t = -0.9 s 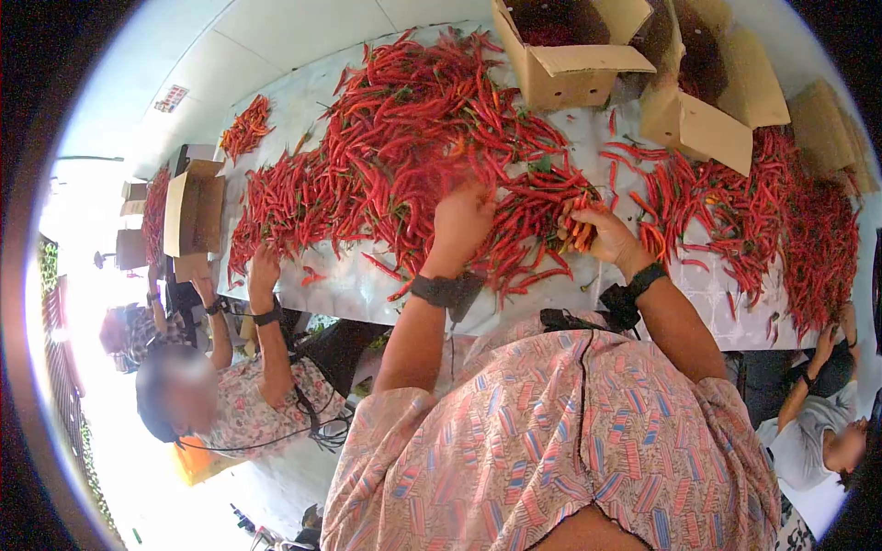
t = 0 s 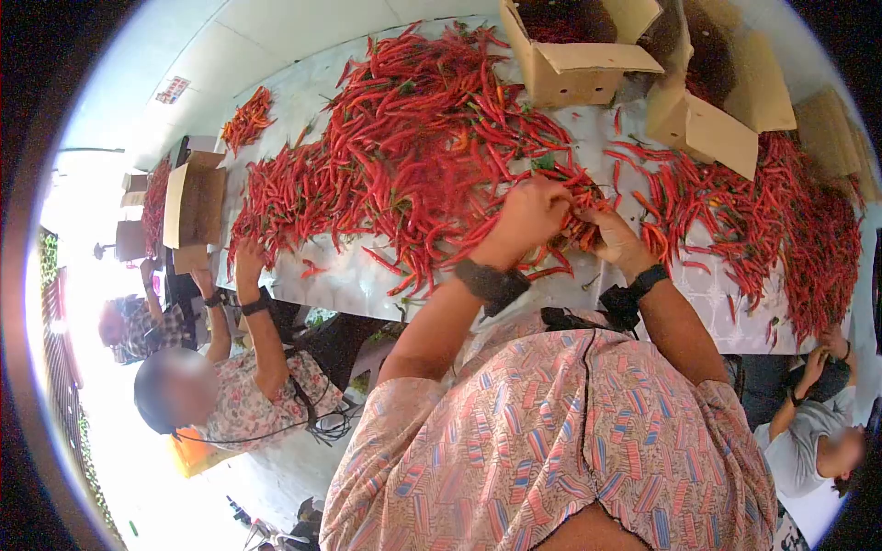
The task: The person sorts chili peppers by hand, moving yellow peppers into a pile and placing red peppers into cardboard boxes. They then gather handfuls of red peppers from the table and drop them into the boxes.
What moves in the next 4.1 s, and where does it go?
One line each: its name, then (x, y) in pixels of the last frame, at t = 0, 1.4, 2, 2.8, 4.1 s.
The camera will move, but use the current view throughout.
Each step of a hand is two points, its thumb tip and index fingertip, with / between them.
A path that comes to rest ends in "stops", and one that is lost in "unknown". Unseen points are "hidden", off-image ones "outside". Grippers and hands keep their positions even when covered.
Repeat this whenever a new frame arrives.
left hand: (558, 199)/(556, 196) (507, 190)/(505, 179) (486, 229)/(487, 222) (492, 198)/(496, 189) (446, 193)/(449, 188)

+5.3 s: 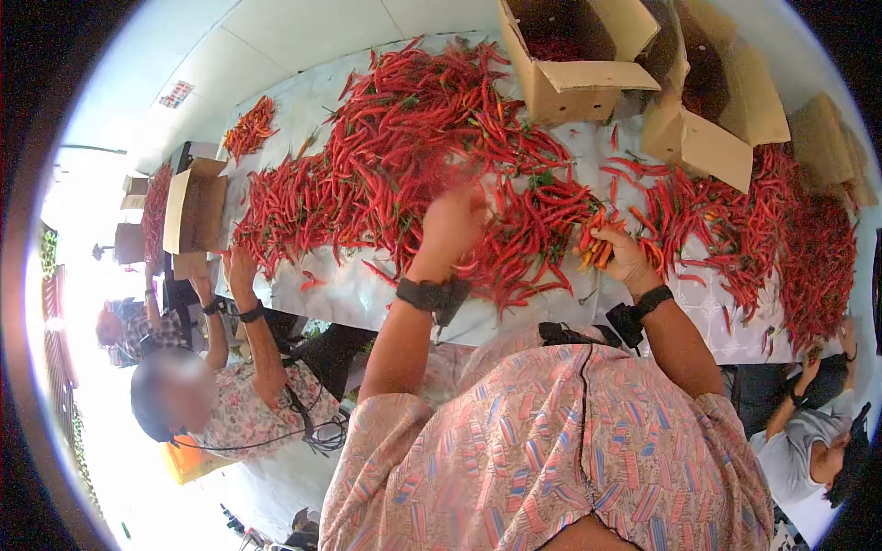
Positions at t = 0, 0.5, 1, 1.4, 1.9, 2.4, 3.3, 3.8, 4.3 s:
yellow chili pepper: (499, 110) (499, 110) (499, 110) hidden hidden hidden hidden (457, 137) (537, 217)
left hand: (479, 210)/(475, 202) (479, 183)/(469, 172) (482, 135)/(469, 131) (529, 174)/(534, 150) (487, 172)/(491, 151) (528, 175)/(511, 168) (509, 126)/(507, 125) (472, 147)/(464, 146) (519, 243)/(546, 218)
right hand: (593, 229)/(588, 227) (593, 230)/(586, 226) (594, 229)/(586, 225) (593, 231)/(588, 225) (596, 230)/(586, 223) (594, 230)/(585, 225) (594, 231)/(584, 226) (594, 229)/(582, 226) (596, 217)/(583, 206)

